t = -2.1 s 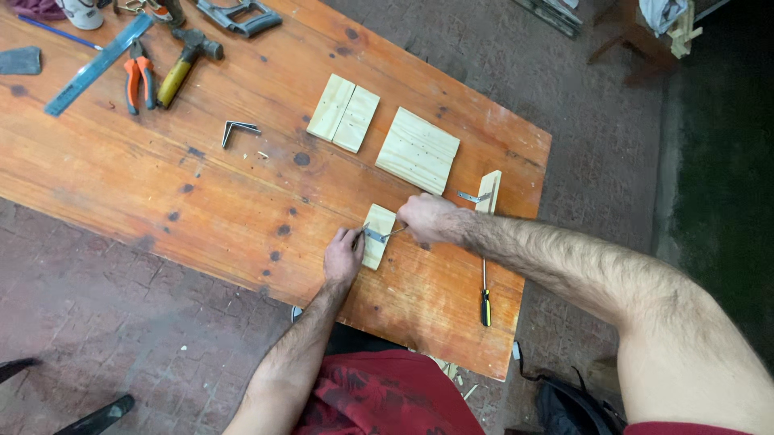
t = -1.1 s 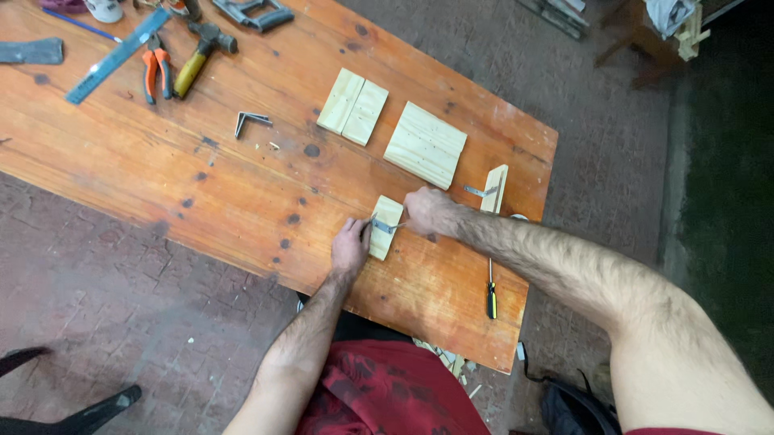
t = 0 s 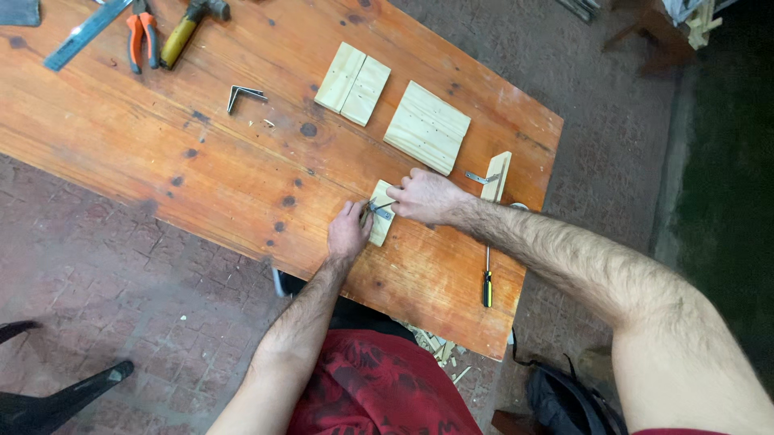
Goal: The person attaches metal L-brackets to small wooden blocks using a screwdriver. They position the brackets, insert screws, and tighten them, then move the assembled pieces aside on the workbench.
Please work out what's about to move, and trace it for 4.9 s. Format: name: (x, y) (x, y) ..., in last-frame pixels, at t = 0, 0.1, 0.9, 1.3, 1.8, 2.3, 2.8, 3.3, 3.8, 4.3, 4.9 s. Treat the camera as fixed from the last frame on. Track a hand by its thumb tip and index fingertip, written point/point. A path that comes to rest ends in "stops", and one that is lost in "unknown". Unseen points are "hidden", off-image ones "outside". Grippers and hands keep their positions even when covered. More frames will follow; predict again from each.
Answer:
green and black handled screwdriver: (394, 203) (391, 204) (395, 206) (391, 200) (444, 215) (455, 234) (459, 235) (459, 210) (459, 210) (459, 210) (408, 172)
small wooden block with attached bracket: (381, 214) (380, 214) (381, 218) (382, 214) (382, 214) (382, 216) (383, 218) (428, 215) (460, 225) (484, 226) (486, 232)
left hand: (371, 216)/(367, 203) (371, 216)/(367, 205) (371, 216)/(368, 206) (373, 215)/(369, 203) (374, 211)/(368, 198) (379, 213)/(369, 205) (378, 211)/(370, 204) (409, 219)/(410, 214) (439, 221)/(445, 215) (420, 217)/(426, 199) (372, 202)/(374, 195)
right hand: (407, 208)/(406, 207) (406, 210)/(405, 210) (397, 203)/(399, 209) (391, 191)/(393, 190) (434, 225)/(444, 219) (433, 248)/(437, 246) (427, 260)/(438, 251) (438, 245)/(433, 238) (461, 232)/(464, 232) (480, 230)/(484, 234) (482, 237)/(488, 241)

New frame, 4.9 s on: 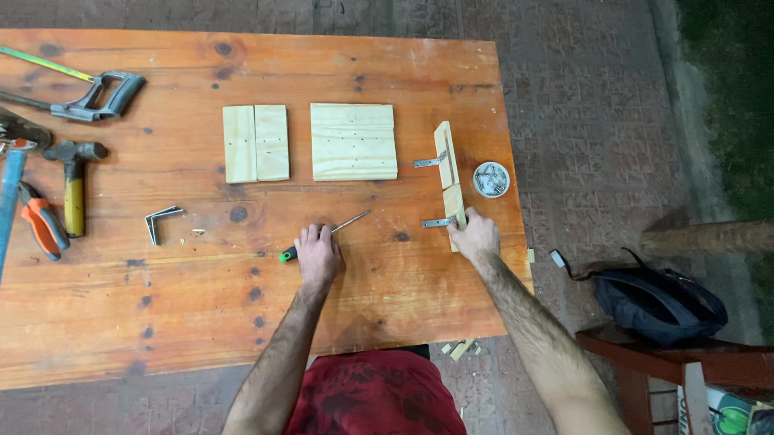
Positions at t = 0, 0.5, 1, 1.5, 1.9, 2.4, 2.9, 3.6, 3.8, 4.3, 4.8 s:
green and black handled screwdriver: (322, 236) (322, 238) (328, 249) (334, 268) stops
left hand: (333, 243)/(331, 235) (331, 240)/(334, 230) (338, 243)/(339, 237) (354, 265)/(351, 262) (426, 267)/(419, 233) (436, 262)/(432, 227) (433, 256)/(436, 226) (433, 253)/(437, 227) (432, 255)/(437, 227) (414, 251)/(415, 236) (278, 263)/(281, 258)
right hand: (452, 225)/(462, 222) (476, 222)/(487, 211) (425, 245)/(422, 241) (371, 277)/(369, 253) (459, 238)/(469, 221) (455, 238)/(459, 224) (466, 232)/(469, 219) (457, 224)/(459, 212) (467, 218)/(466, 211) (430, 244)/(424, 244) (293, 272)/(288, 272)

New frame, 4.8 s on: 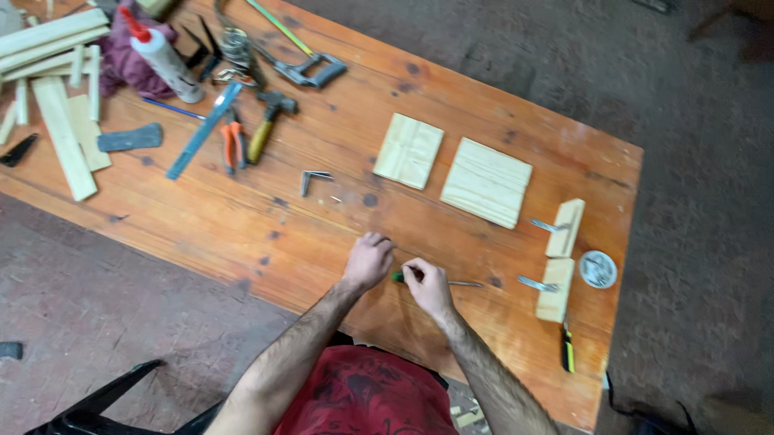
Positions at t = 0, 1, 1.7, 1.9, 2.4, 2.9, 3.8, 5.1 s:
green and black handled screwdriver: (435, 282) (435, 282) (435, 282) (435, 282) (435, 282) (435, 282) (435, 282) (467, 296)
small wooden block: (395, 147) (395, 147) (396, 151) (394, 164) (392, 205) (390, 225) (392, 243) (392, 243)
small wooden block: (421, 156) (421, 156) (421, 161) (419, 174) (417, 212) (417, 235) (419, 250) (419, 250)
metal L-bracket: (312, 178) (312, 178) (312, 178) (312, 178) (312, 178) (312, 178) (312, 178) (377, 229)
left hand: (392, 255)/(396, 252) (326, 185)/(322, 164) (378, 194)/(382, 178) (383, 200)/(384, 183) (378, 223)/(376, 209) (387, 246)/(373, 231) (319, 205)/(315, 191) (361, 222)/(360, 223)
right hand: (406, 268)/(402, 266) (389, 191)/(403, 163) (384, 187)/(382, 165) (385, 202)/(382, 183) (383, 250)/(378, 226) (386, 283)/(387, 252) (422, 303)/(431, 278) (455, 297)/(450, 293)

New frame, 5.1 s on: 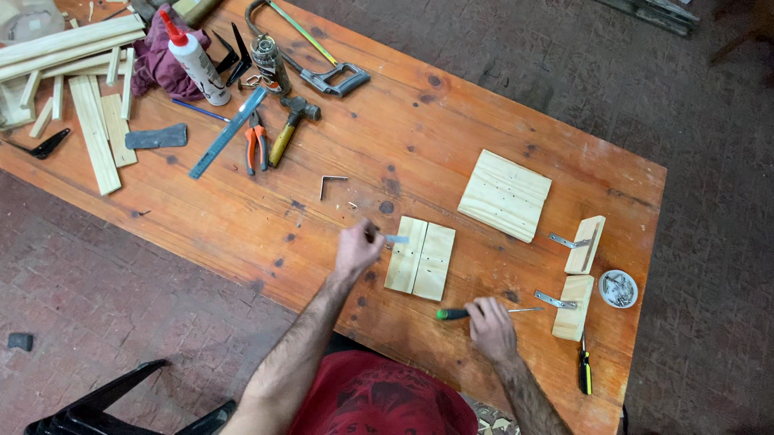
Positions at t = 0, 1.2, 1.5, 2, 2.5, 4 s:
green and black handled screwdriver: (481, 313) (434, 279) (434, 281) (434, 283) (442, 269) (433, 276)
metal L-bracket: (393, 239) (405, 257) (404, 257) (405, 256) (417, 251) (409, 257)
left hand: (378, 232)/(377, 233) (394, 257)/(391, 253) (394, 260)/(394, 250) (391, 260)/(393, 249) (412, 251)/(420, 247) (395, 253)/(395, 248)
right hand: (470, 313)/(464, 308) (418, 266)/(414, 256) (417, 267)/(414, 256) (418, 267)/(414, 256) (419, 255)/(425, 241) (413, 263)/(424, 259)

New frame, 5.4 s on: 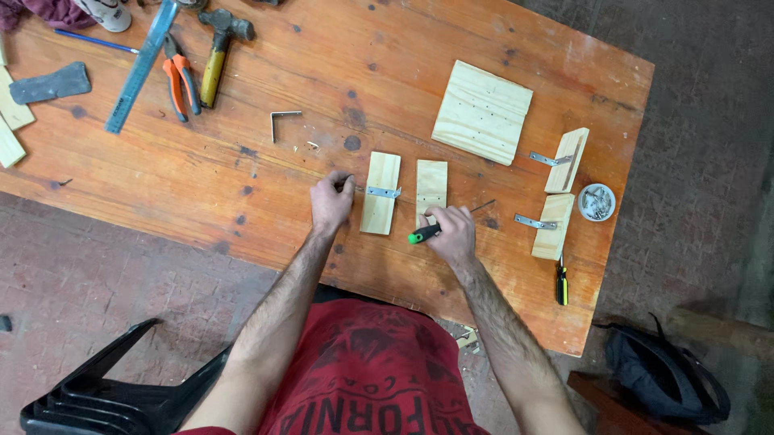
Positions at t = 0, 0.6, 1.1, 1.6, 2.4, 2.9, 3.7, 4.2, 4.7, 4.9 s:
green and black handled screwdriver: (445, 225) (476, 258) (624, 280) (623, 234) (595, 211) (610, 218) (591, 208) (520, 214) (465, 214) (469, 221)
small metal screw: hidden hidden hidden hidden hidden hidden hidden (433, 237) (360, 194) (370, 192)
left hand: (354, 178)/(353, 176) (374, 166)/(375, 165) (461, 171)/(464, 166) (562, 206)/(568, 199) (576, 195)/(577, 197) (588, 189)/(598, 179) (503, 218)/(502, 211) (446, 244)/(446, 236) (363, 201)/(364, 192) (374, 196)/(377, 188)
right hand: (417, 215)/(426, 215) (442, 250)/(454, 246) (630, 255)/(611, 249) (613, 222)/(612, 225) (586, 216)/(591, 216) (597, 210)/(594, 217) (588, 210)/(593, 196) (510, 211)/(519, 197) (451, 212)/(461, 211) (455, 210)/(459, 216)

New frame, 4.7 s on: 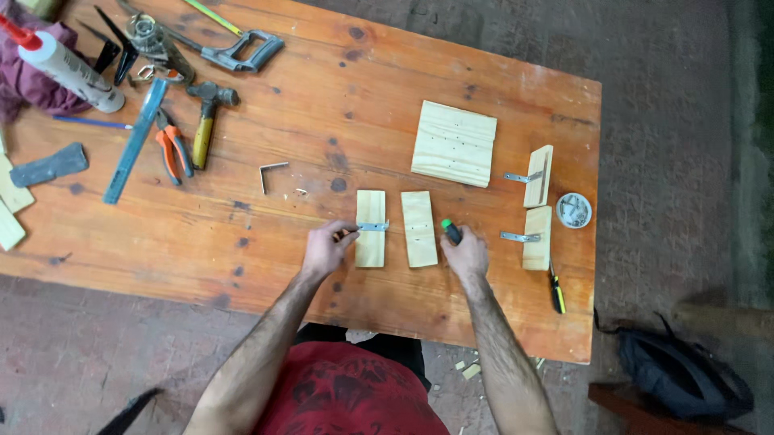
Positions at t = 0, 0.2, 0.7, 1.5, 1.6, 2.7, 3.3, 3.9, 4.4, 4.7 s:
green and black handled screwdriver: (455, 236) (460, 241) (459, 262) (455, 242) (455, 241) (399, 202) (389, 207) (376, 198) (376, 203) (382, 210)
small metal screw: (354, 230) (364, 226) (363, 219) (372, 226) (372, 227) (375, 225) hidden hidden hidden hidden
left hand: (357, 235)/(358, 227) (368, 229)/(370, 221) (368, 223)/(371, 215) (373, 230)/(376, 225) (374, 233)/(378, 226) (377, 230)/(379, 222) stops
right hand: (442, 236)/(451, 234) (445, 233)/(449, 239) (444, 253)/(447, 256) (444, 231)/(445, 230) (444, 231)/(445, 232) (384, 205)/(390, 192) (370, 212)/(382, 205) (363, 202)/(366, 188) (371, 203)/(383, 188) (378, 197)/(390, 200)

